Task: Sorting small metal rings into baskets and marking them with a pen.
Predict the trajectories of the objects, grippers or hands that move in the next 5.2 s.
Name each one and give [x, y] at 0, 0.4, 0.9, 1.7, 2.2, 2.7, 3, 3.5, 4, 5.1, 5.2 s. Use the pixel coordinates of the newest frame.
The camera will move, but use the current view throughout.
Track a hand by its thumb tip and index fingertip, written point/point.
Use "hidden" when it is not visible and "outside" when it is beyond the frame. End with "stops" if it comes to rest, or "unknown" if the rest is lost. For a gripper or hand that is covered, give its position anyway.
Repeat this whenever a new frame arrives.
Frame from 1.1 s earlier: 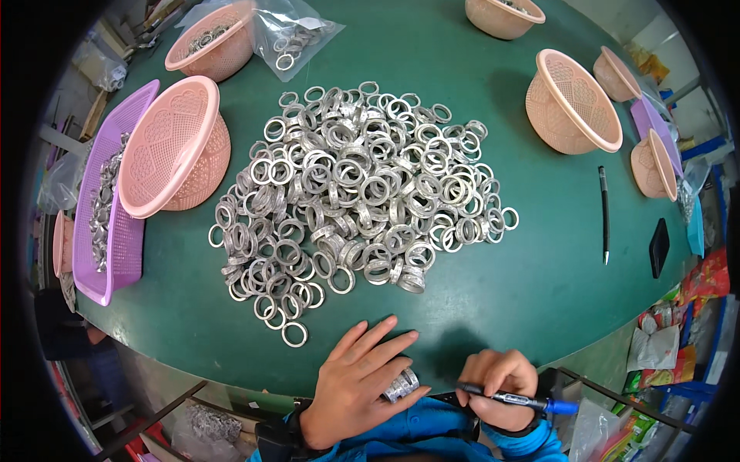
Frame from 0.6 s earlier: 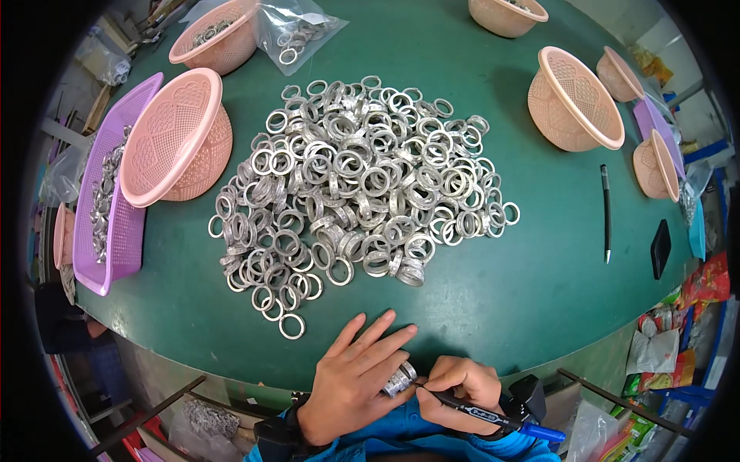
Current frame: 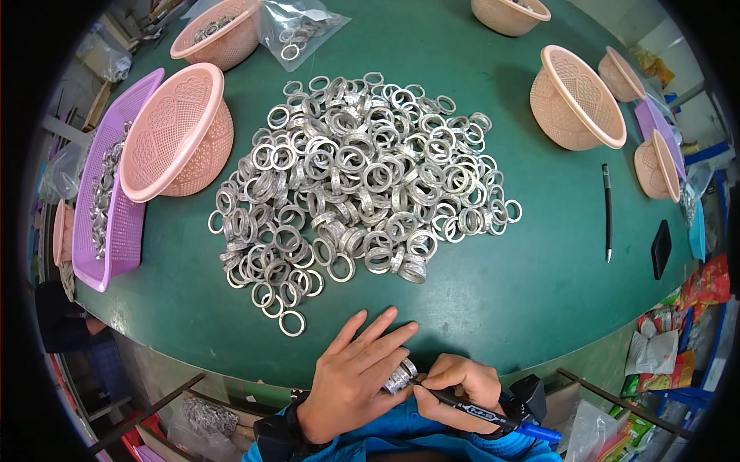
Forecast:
black marker pen with blue cap: [488, 416] [509, 402] [467, 423] [472, 426] [479, 436] [470, 449] [480, 448] [477, 444] [482, 447] [490, 310] [490, 310]
small stack of silver metal rings: [399, 377] [397, 377] [399, 380] [413, 388] [417, 398] [416, 409] [416, 411] [410, 395] [409, 400] [427, 402] [426, 402]
left hand: [405, 380]/[401, 356] [416, 382]/[402, 360] [411, 381]/[406, 352] [413, 387]/[420, 356] [425, 414]/[435, 352] [430, 438]/[441, 375] [431, 427]/[439, 380] [434, 418]/[437, 374] [439, 417]/[437, 374] [434, 411]/[454, 366] [435, 411]/[457, 366]
right hand: [411, 389]/[429, 382] [440, 383]/[448, 367] [415, 392]/[428, 379] [402, 411]/[428, 391] [406, 422]/[450, 412] [411, 432]/[447, 428] [423, 428]/[453, 424] [425, 416]/[447, 413] [435, 416]/[460, 416] [426, 423]/[412, 385] [422, 425]/[409, 388]

